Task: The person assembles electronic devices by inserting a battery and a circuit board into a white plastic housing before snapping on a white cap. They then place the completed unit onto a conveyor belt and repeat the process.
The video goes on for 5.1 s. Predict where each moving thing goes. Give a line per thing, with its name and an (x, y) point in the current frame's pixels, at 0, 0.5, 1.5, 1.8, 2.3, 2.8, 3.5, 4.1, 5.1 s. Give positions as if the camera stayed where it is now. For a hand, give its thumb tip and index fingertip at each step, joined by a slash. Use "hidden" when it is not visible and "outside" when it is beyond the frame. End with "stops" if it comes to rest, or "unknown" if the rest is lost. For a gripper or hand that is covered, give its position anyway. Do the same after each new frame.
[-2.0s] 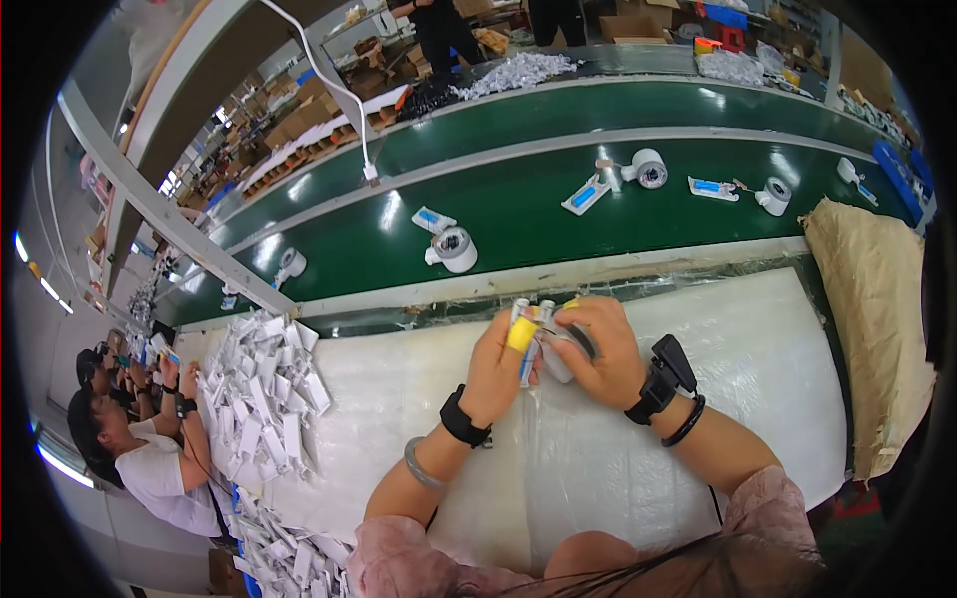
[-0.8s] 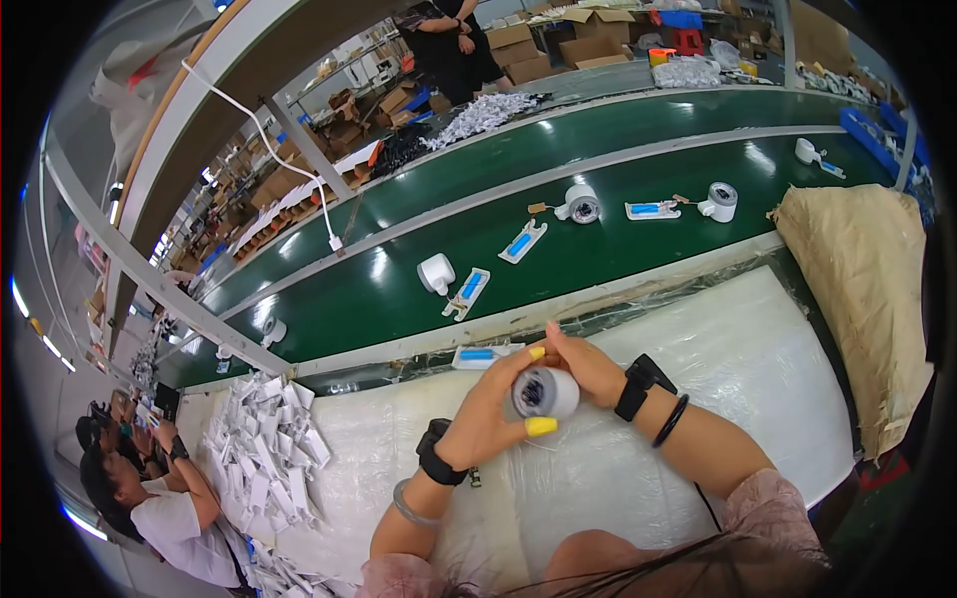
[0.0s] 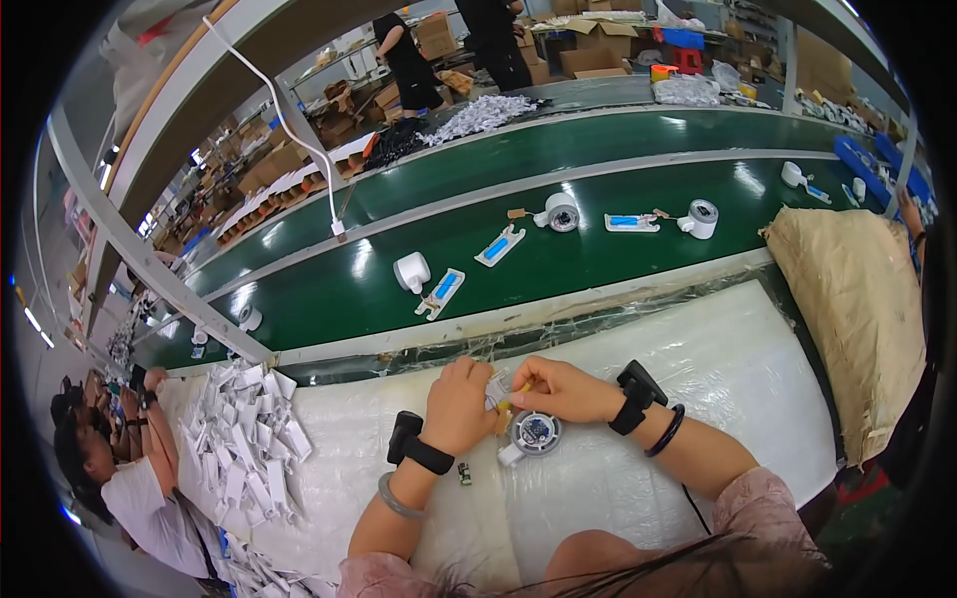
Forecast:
white mini fan assembly with blue battery: (516, 419) (519, 417) (524, 417) (503, 386) (493, 385) (505, 390) stops
left hand: (494, 404)/(490, 373) (493, 384)/(472, 341) (495, 407)/(495, 371) (493, 394)/(489, 360) (487, 372)/(497, 360) (496, 391)/(509, 355) (502, 395)/(511, 359) (505, 395)/(512, 358) (515, 391)/(515, 355)
right hand: (514, 401)/(515, 390) (511, 414)/(502, 417) (531, 431)/(526, 431) (524, 390)/(533, 376) (527, 372)/(527, 360) (528, 385)/(522, 375) stops

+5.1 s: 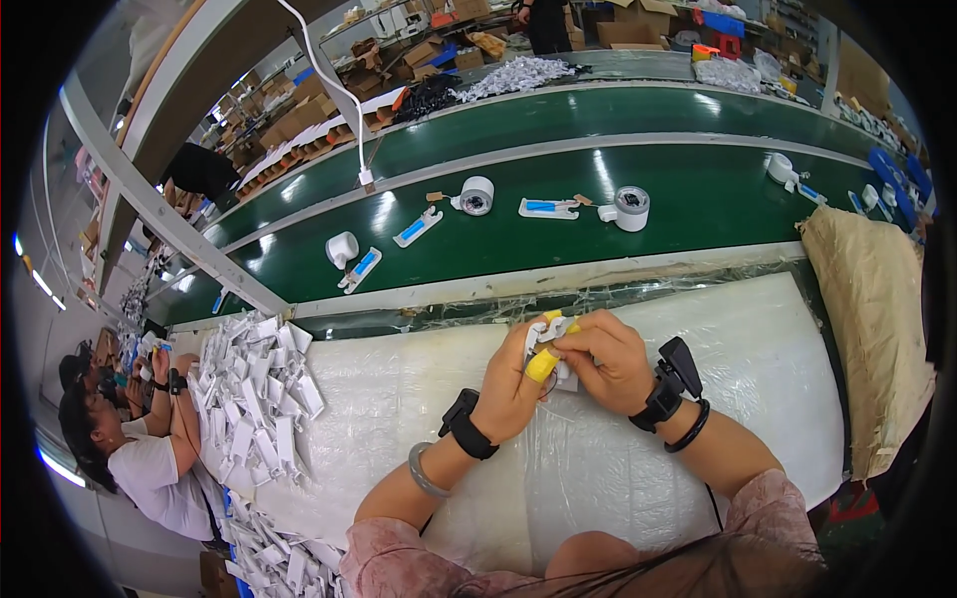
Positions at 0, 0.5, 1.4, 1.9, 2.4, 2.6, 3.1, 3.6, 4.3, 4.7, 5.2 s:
white mini fan assembly with blue battery: (549, 353) (547, 355) (337, 261) stops
white mini fan assembly with blue battery: (452, 206) (452, 206) (418, 211) (412, 198) (532, 233) (569, 323) (545, 353) (523, 378) (510, 343) (511, 364) (507, 359)
left hand: (547, 357)/(550, 319) (530, 334)/(544, 318) (391, 236)/(385, 232) (394, 192)/(390, 193) (499, 220)/(504, 222) (533, 320)/(534, 311) (517, 344)/(524, 317) (528, 349)/(533, 318) (527, 342)/(526, 307) (520, 326)/(528, 309) (517, 339)/(528, 307)
right hand: (564, 352)/(562, 342) (560, 356)/(560, 334) (575, 341)/(565, 321) (573, 345)/(563, 333) (580, 315)/(598, 254) (567, 337)/(564, 299) (562, 362)/(570, 351) (564, 356)/(556, 376) (568, 350)/(568, 341) (566, 339)/(568, 329) (566, 338)/(565, 327)

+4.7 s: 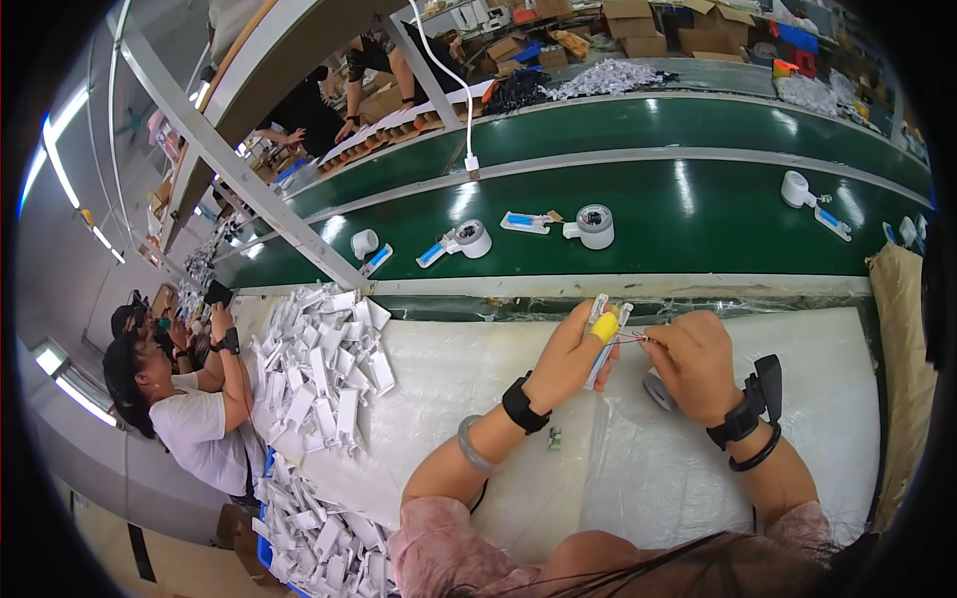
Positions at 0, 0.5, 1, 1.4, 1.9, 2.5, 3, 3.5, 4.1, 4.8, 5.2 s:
white mini fan assembly with blue battery: (622, 359) (619, 353) (638, 346) (657, 340) (663, 338) (657, 339) (657, 344) (648, 349) (656, 347) (654, 347) (647, 346)
left hand: (608, 328)/(617, 312) (603, 340)/(616, 310) (614, 349)/(626, 311) (618, 357)/(633, 316) (628, 367)/(642, 328) (623, 369)/(639, 332) (627, 364)/(634, 328) (626, 359)/(635, 335) (632, 365)/(639, 335) (627, 361)/(638, 334) (630, 353)/(641, 343)

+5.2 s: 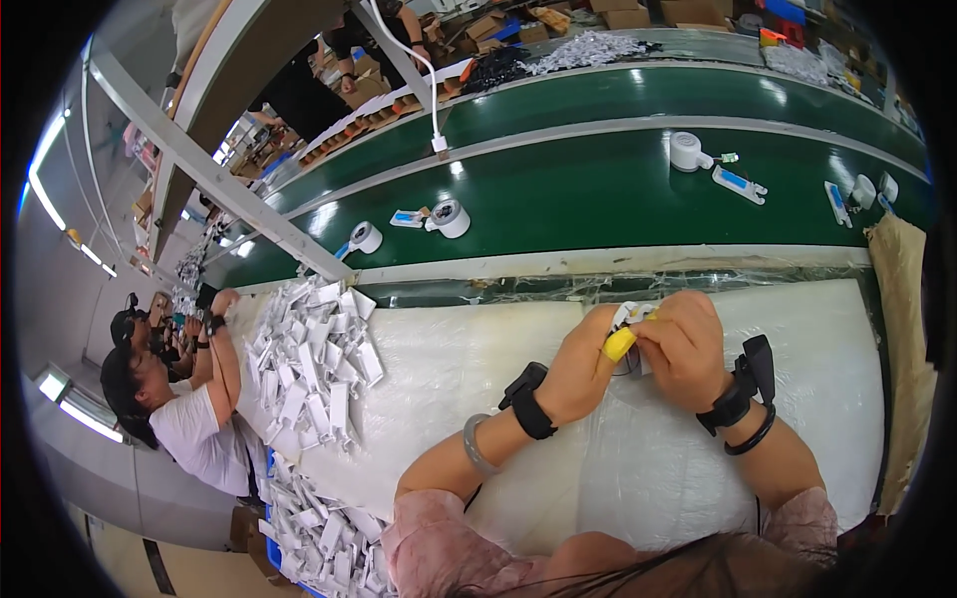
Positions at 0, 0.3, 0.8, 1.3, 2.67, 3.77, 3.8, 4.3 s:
white mini fan assembly with blue battery: (628, 338) (625, 338) (546, 236) (380, 227) stops
white mini fan assembly with blue battery: (432, 218) (432, 218) (432, 218) (412, 220) (637, 337) (631, 380) (630, 378) (607, 341)
left hand: (618, 335)/(630, 323) (615, 331)/(628, 321) (495, 211)/(515, 216) (440, 230)/(408, 215) (623, 379)/(638, 333) (612, 365)/(605, 318) (612, 360)/(605, 317) (586, 335)/(596, 305)
right hand: (640, 341)/(640, 331) (638, 337)/(639, 326) (640, 335)/(632, 305) (639, 341)/(633, 310) (642, 303)/(619, 325) (634, 372)/(634, 360) (636, 364)/(637, 352) (633, 340)/(636, 326)

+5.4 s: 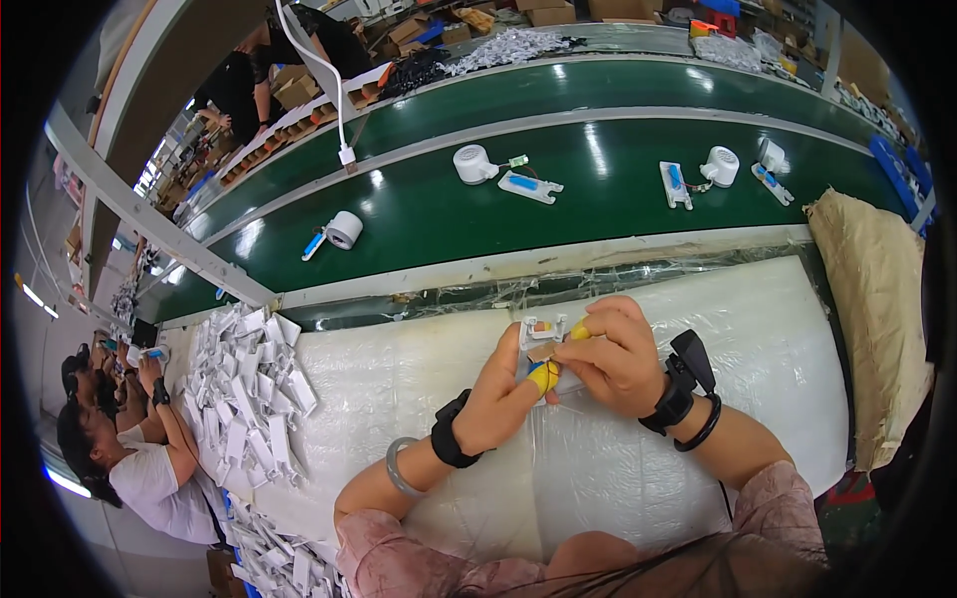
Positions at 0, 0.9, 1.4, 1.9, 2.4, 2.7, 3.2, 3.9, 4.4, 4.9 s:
white mini fan assembly with blue battery: (549, 360) (549, 361) (553, 370) (682, 409) (527, 384) (518, 378) (460, 411) (258, 353) (246, 359) (380, 234)
left hand: (539, 376)/(550, 329) (546, 370)/(545, 322) (544, 365)/(554, 347) (514, 362)/(514, 351) (550, 358)/(564, 342) (552, 351)/(566, 343) (523, 297)/(549, 308) (386, 248)/(411, 234) (401, 254)/(433, 245) (422, 193)/(447, 191)
right hand: (566, 359)/(562, 352) (560, 358)/(565, 348) (557, 365)/(558, 354) (525, 369)/(522, 355) (564, 361)/(562, 353) (568, 356)/(566, 353) (586, 329)/(580, 303) (711, 366)/(710, 376) (664, 376)/(668, 376) (660, 383)/(662, 381)

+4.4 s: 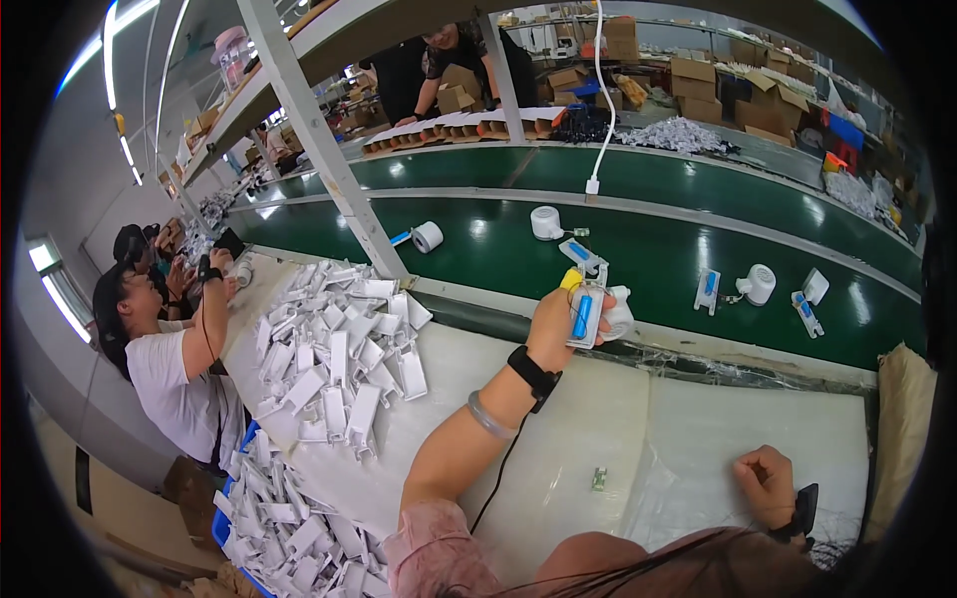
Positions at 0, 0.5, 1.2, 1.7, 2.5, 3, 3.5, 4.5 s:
white mini fan assembly with blue battery: (597, 315) (641, 266) (649, 218) stops
white mini fan assembly with blue battery: (564, 239) (564, 239) (548, 229) (533, 237) (671, 350) (740, 500) (770, 481) (758, 507)
left hand: (572, 288)/(602, 292) (594, 243)/(614, 250) (564, 247)/(542, 238) (533, 263)/(518, 257) (622, 343)/(625, 335) (714, 490)/(727, 458) (708, 520)/(742, 446) (693, 505)/(710, 486)
right hand: (740, 469)/(742, 470) (735, 473)/(737, 472) (734, 478)/(734, 474) (734, 476)/(735, 473) (733, 472)/(735, 468) (720, 505)/(724, 494) (748, 488)/(750, 479) (708, 542)/(701, 526)

